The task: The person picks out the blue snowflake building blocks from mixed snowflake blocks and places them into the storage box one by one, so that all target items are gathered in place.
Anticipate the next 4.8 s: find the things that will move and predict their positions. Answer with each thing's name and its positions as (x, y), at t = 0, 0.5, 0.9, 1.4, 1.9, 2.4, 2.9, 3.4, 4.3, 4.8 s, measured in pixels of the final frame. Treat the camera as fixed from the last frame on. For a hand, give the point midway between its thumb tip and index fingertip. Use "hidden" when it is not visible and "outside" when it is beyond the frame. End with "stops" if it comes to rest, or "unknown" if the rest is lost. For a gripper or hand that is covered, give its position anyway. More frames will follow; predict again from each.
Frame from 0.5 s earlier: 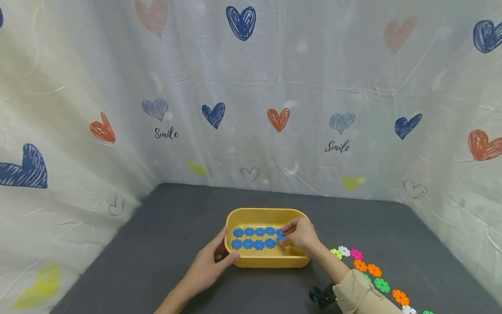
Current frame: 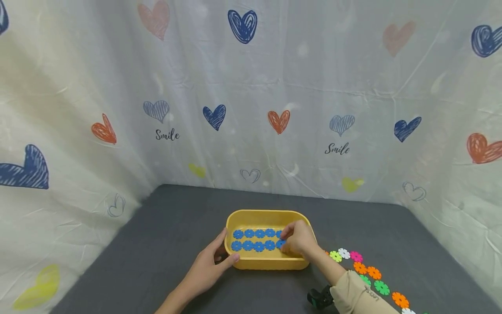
right hand: (280, 246) (281, 247) (280, 248) (280, 247) (280, 247) (280, 248) (282, 246) (280, 242) (282, 236) (293, 236)

